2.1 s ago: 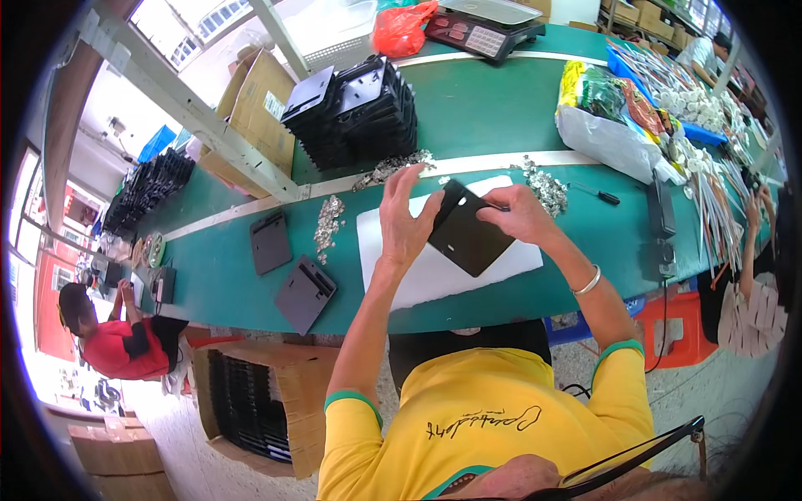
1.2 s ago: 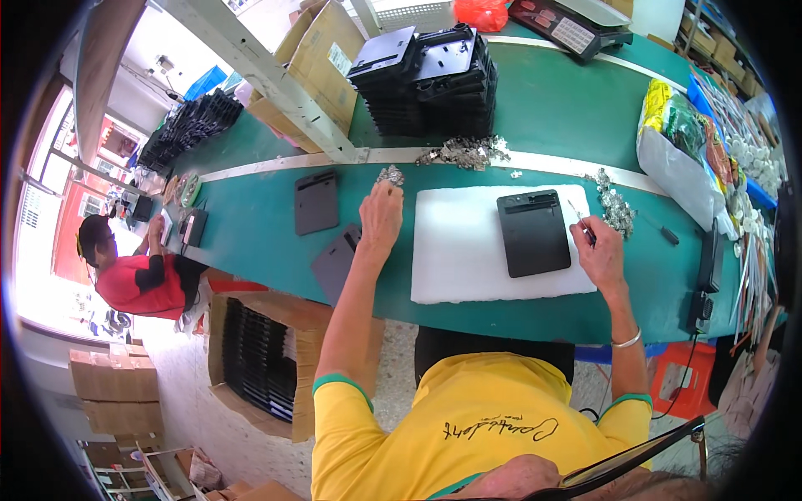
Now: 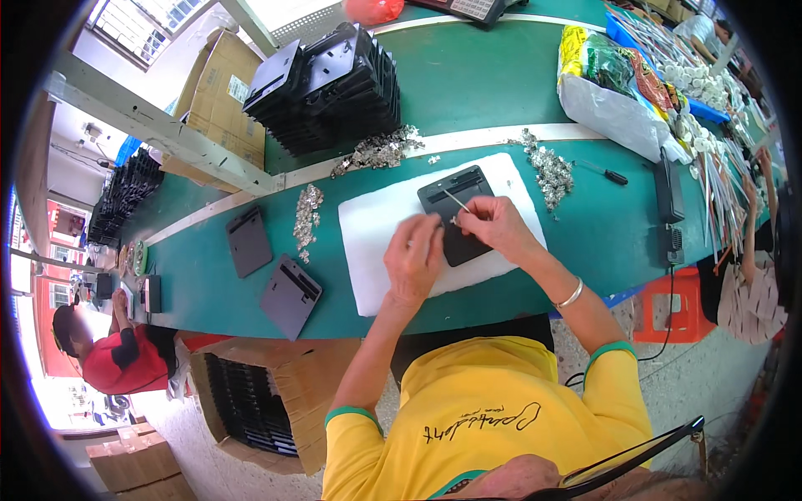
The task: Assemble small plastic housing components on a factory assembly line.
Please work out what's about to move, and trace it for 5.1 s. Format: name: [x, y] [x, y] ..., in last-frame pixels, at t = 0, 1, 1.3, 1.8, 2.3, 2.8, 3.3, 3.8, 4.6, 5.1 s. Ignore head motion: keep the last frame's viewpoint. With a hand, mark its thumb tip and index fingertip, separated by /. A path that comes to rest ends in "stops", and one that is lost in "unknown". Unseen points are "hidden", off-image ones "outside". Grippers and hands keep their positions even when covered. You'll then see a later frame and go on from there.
black plastic housing panel: [459, 213] [465, 227] [467, 228] [466, 228] [464, 223] [461, 218] [460, 217] [461, 218] [458, 226] [461, 231]
small thin screwdriver: [464, 207] [442, 182] [437, 183] [443, 180] [455, 178] [458, 193] [446, 201] [443, 200] hidden hidden
left hand: [436, 230]/[433, 217] [438, 223]/[424, 206] [440, 222]/[426, 203] [443, 222]/[427, 202] [442, 222]/[426, 202] [424, 202]/[415, 190] [418, 201]/[414, 198] [418, 200]/[414, 194] [416, 201]/[418, 194] [417, 201]/[420, 188]
right hand: [458, 217]/[461, 225] [446, 197]/[450, 197] [445, 196]/[449, 196] [440, 197]/[450, 199] [454, 191]/[460, 191] [474, 201]/[468, 195] [465, 209]/[459, 204] [463, 205]/[461, 205] [447, 215]/[451, 215] [443, 212]/[447, 215]

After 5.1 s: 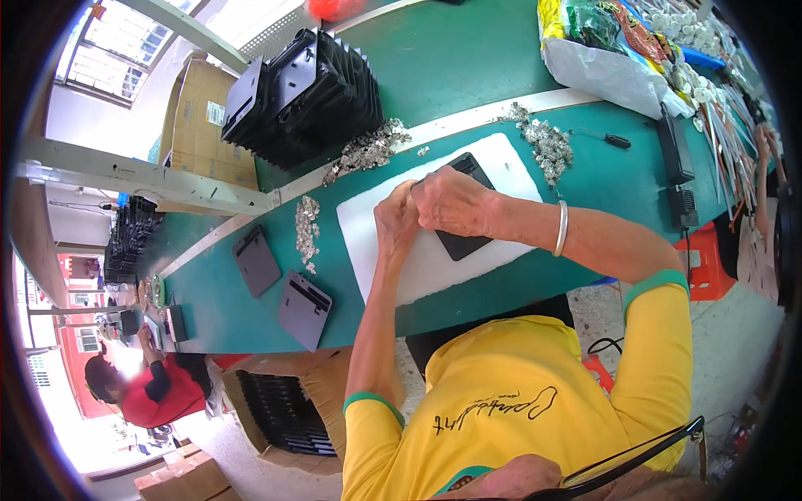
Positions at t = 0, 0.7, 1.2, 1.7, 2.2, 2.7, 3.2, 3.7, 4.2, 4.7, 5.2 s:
black plastic housing panel: [460, 223] [443, 222] [445, 229] [446, 229] [449, 232] [451, 218] [451, 229] [444, 216] [458, 210] [460, 212] [462, 216]
small thin screwdriver: hidden hidden hidden hidden hidden [483, 173] [473, 166] [462, 158] [493, 132] [492, 157] [466, 148]
left hand: [413, 196]/[414, 182] [409, 182]/[406, 174] [416, 205]/[409, 193] [420, 205]/[411, 193] [425, 208]/[416, 190] [426, 199]/[412, 183] [416, 199]/[432, 177] [401, 202]/[423, 192] [432, 215]/[419, 201] [447, 209]/[416, 179] [453, 214]/[424, 180]
right hand: [439, 205]/[444, 208] [474, 198]/[471, 195] [455, 207]/[441, 192] [453, 209]/[440, 192] [449, 204]/[452, 206] [464, 181]/[458, 179] [475, 163]/[458, 151] [452, 181]/[451, 179] [497, 142]/[492, 142] [487, 136]/[479, 157] [449, 145]/[457, 178]

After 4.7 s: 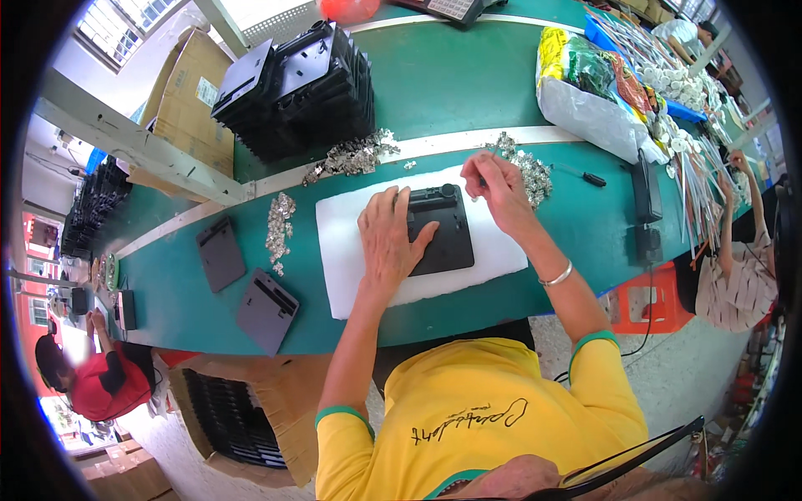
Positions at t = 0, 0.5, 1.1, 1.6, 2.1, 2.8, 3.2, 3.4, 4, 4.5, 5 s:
small thin screwdriver: [481, 179] [457, 168] [461, 160] [465, 155] [460, 149] [397, 148] hidden hidden hidden [376, 155] hidden
left hand: [426, 225]/[400, 191] [431, 230]/[408, 193] [432, 231]/[408, 193] [428, 232]/[406, 192] [428, 232]/[407, 194] [418, 227]/[374, 198] [422, 227]/[377, 198] [422, 229]/[375, 190] [423, 233]/[383, 190] [421, 225]/[375, 196] [423, 225]/[373, 193]
right hand: [480, 159]/[468, 178] [442, 162]/[443, 195] [467, 158]/[469, 191] [465, 136]/[447, 171] [450, 140]/[440, 178] [385, 147]/[371, 170] [357, 158]/[365, 191] [352, 166]/[365, 196] [345, 188]/[365, 209] [370, 142]/[379, 183] [348, 161]/[370, 197]

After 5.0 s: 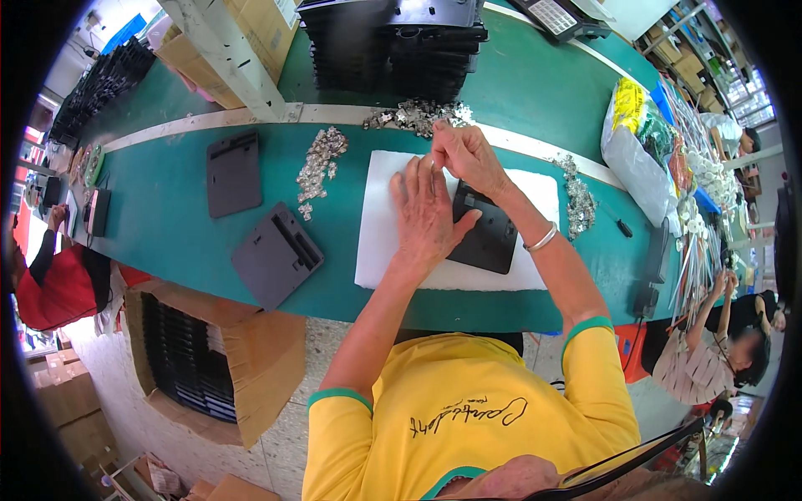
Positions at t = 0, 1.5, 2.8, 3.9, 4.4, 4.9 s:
black plastic housing panel: [484, 230] [471, 216] [464, 87] outside stops
black plastic housing panel: [233, 175] [233, 175] [233, 175] [233, 175] [244, 168] [308, 152]
left hand: [473, 213]/[437, 163] [461, 204]/[446, 172] [454, 123]/[415, 67] [243, 196]/[213, 179] [238, 187]/[211, 186] [263, 191]/[258, 181]
right hand: [439, 121]/[441, 166] [510, 216]/[513, 212] [547, 116]/[529, 123] outside/[491, 15] outside/[490, 16] [514, 103]/[496, 139]

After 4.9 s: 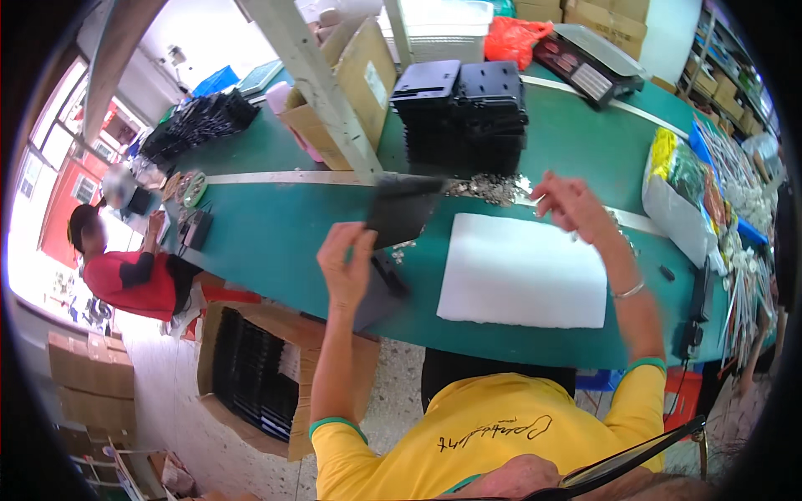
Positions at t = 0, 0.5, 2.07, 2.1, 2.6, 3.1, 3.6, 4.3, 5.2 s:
black plastic housing panel: [402, 210] [535, 258] [507, 263] [506, 265] [553, 293] [537, 278] stops
small thin screwdriver: hidden hidden [569, 250] [567, 257] [576, 247] hidden hidden [577, 237] [593, 253]
left hand: [367, 235]/[364, 227] [489, 255]/[495, 227] [489, 250]/[487, 240] [487, 252]/[485, 243] [538, 322]/[554, 310] [519, 299]/[510, 254] [515, 298]/[516, 256] [544, 267]/[544, 248] [531, 270]/[533, 234]
right hand: [547, 171]/[539, 201] [573, 264]/[569, 261] [566, 254]/[568, 249] [565, 262]/[568, 257] [576, 255]/[558, 256] [530, 247]/[517, 236] [549, 194]/[551, 196] [551, 249]/[546, 245] [581, 259]/[574, 258]

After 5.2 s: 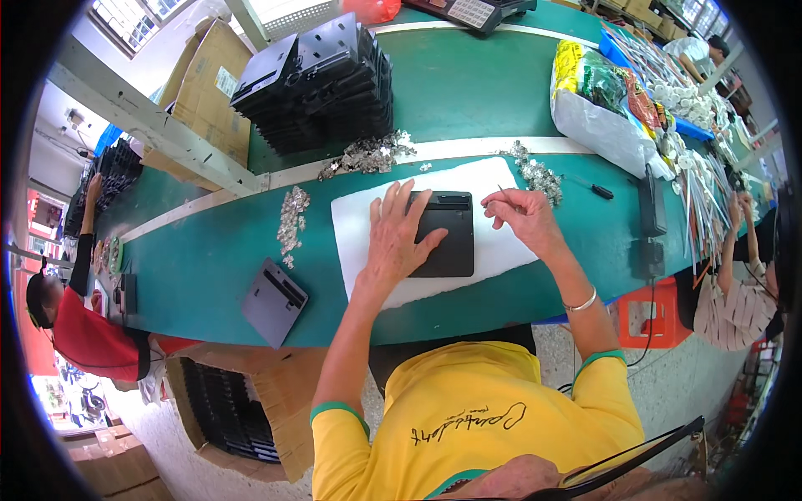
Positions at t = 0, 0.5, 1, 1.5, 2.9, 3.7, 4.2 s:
small thin screwdriver: [505, 194] [477, 178] stops
right hand: [491, 205]/[483, 205] [474, 195]/[480, 198] [479, 194]/[489, 196] stops

